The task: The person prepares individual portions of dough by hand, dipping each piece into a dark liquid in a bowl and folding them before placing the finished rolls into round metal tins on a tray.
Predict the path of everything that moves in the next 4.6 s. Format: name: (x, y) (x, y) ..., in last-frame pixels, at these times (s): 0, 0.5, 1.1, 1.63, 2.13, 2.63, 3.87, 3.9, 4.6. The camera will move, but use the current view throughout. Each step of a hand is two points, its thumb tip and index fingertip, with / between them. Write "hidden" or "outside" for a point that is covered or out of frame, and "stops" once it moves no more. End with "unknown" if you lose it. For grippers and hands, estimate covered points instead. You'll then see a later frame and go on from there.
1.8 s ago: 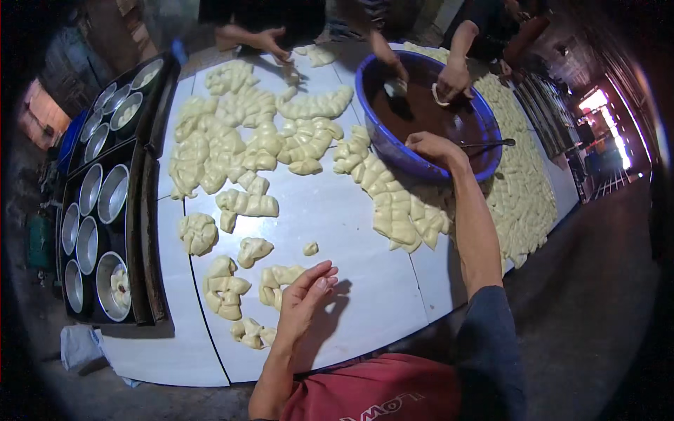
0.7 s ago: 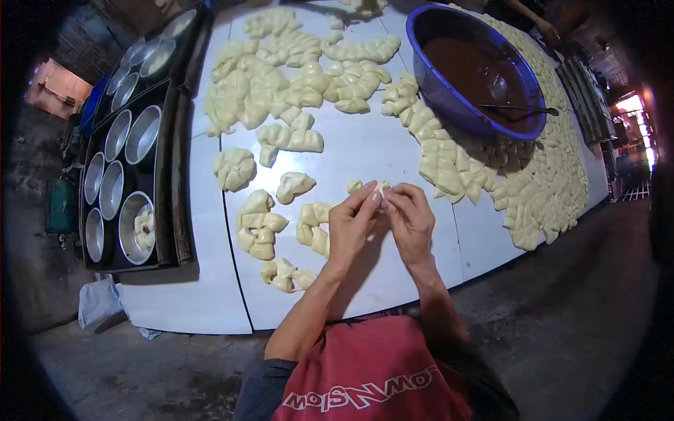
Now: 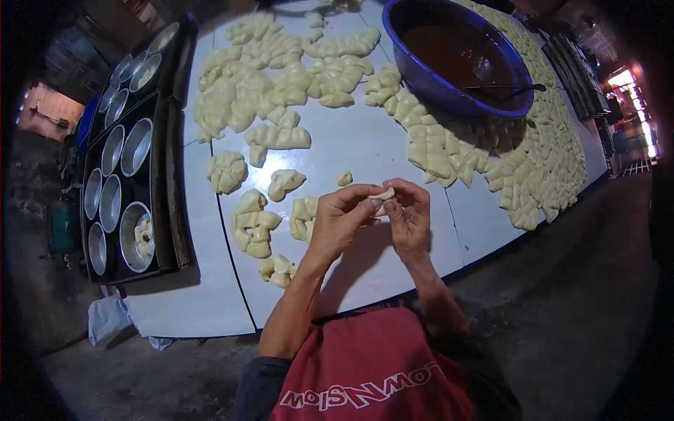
pale dough piece: (382, 199) (382, 235) (388, 239) (392, 243) stops
pale dough piece: hidden (354, 212) (350, 211) (384, 199) (426, 180) (473, 83) (424, 152) (419, 156) (392, 179)
left hand: (376, 199)/(383, 189) (381, 224)/(383, 225) (346, 223)/(341, 198) (377, 213)/(369, 194) (441, 183)/(426, 147) (424, 177)/(420, 166) (405, 151)/(412, 148) (400, 153)/(404, 149) (390, 161)/(392, 161)
right hand: (387, 199)/(390, 187) (383, 237)/(389, 222) (361, 214)/(355, 198) (391, 194)/(389, 184) (416, 191)/(424, 174) (477, 73)/(472, 72) (445, 139)/(437, 128) (445, 147)/(437, 132) (400, 187)/(395, 173)

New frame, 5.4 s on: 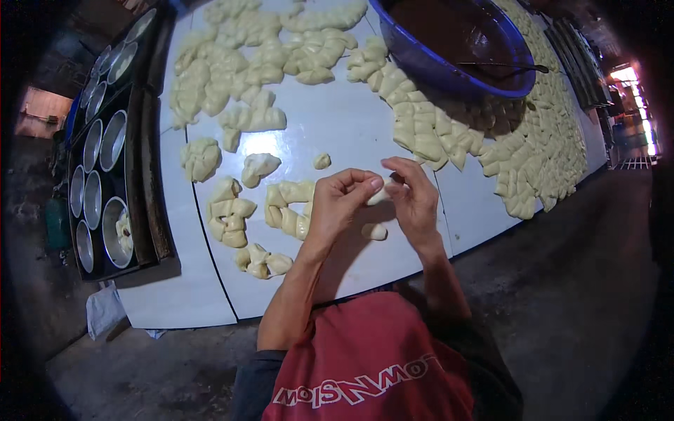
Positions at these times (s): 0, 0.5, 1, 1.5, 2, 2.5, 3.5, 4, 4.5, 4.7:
pale dough piece: (379, 193) (374, 219) (376, 217) stops
pale dough piece: hidden (319, 194) (325, 187) (387, 176) (417, 156) (470, 66) (402, 142) (377, 175) (373, 179) (366, 183)
left hand: (378, 178)/(381, 180) (299, 222)/(291, 209) (315, 213)/(295, 184) (332, 208)/(317, 175) (413, 165)/(399, 134) (443, 154)/(428, 126) (374, 137)/(382, 139) (369, 144)/(371, 141) (369, 171)/(376, 160) (370, 178)/(372, 169)
right hand: (385, 179)/(390, 173) (376, 211)/(378, 200) (329, 183)/(327, 174) (397, 175)/(386, 155) (412, 163)/(419, 153) (469, 55)/(467, 52) (413, 146)/(412, 121) (375, 170)/(373, 155) (373, 173)/(384, 159) (373, 170)/(380, 160)

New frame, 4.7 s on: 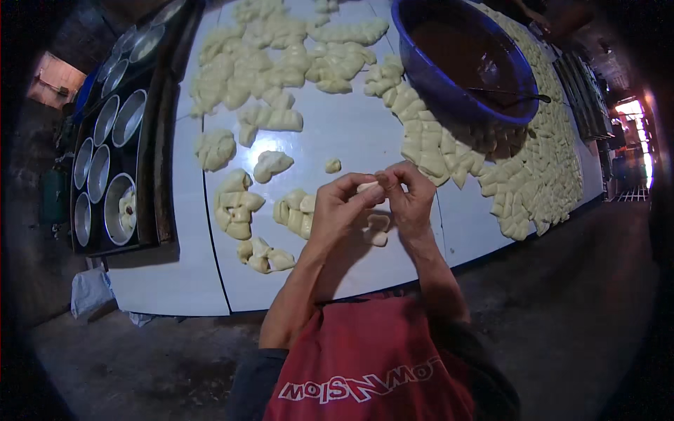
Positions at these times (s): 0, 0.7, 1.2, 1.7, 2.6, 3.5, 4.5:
pale dough piece: (370, 189) (362, 209) (357, 222) stops
pale dough piece: hidden (312, 204) (347, 188) (338, 188) (370, 185) (459, 92) (394, 152)
left hand: (375, 185)/(376, 178) (300, 221)/(282, 196) (326, 210)/(309, 178) (336, 203)/(330, 178) (361, 185)/(342, 146) (406, 166)/(401, 155) (393, 155)/(389, 147)
right hand: (378, 178)/(384, 170) (322, 211)/(327, 192) (352, 181)/(346, 176) (333, 188)/(334, 183) (378, 180)/(381, 172) (453, 88)/(452, 86) (398, 164)/(401, 148)

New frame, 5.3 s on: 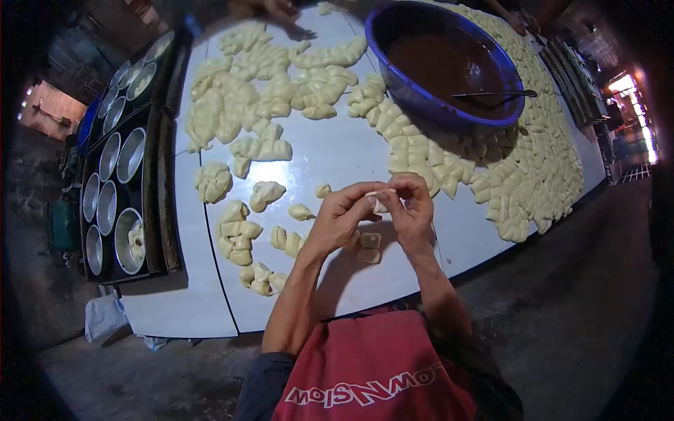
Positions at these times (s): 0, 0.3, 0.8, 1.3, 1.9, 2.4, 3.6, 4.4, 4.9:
pale dough piece: (379, 201) (375, 204) (367, 230) stops
pale dough piece: (301, 212) (301, 212) (301, 212) (319, 197) (338, 197) (363, 184) (441, 88) (419, 147) (387, 171)
left hand: (376, 200)/(385, 185) (369, 196)/(375, 193) (345, 246)/(343, 238) (296, 226)/(290, 217) (331, 202)/(317, 171) (328, 211)/(313, 179) (404, 174)/(401, 162) (403, 146)/(419, 146) (384, 173)/(381, 161)
right hand: (381, 192)/(392, 185) (382, 199)/(385, 187) (371, 227)/(370, 219) (321, 193)/(316, 191) (330, 195)/(329, 191) (363, 186)/(363, 176) (442, 78)/(441, 80) (432, 126)/(427, 121) (391, 180)/(391, 168)

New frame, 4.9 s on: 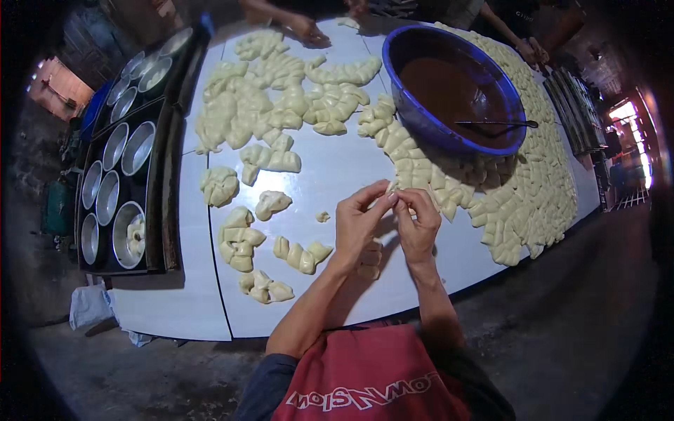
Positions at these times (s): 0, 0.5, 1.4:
pale dough piece: (393, 191) (397, 204) (386, 252)
left hand: (391, 192)/(388, 181) (397, 205)/(396, 195) (374, 236)/(370, 234)
right hand: (396, 200)/(398, 189) (398, 214)/(400, 203) (393, 252)/(392, 246)

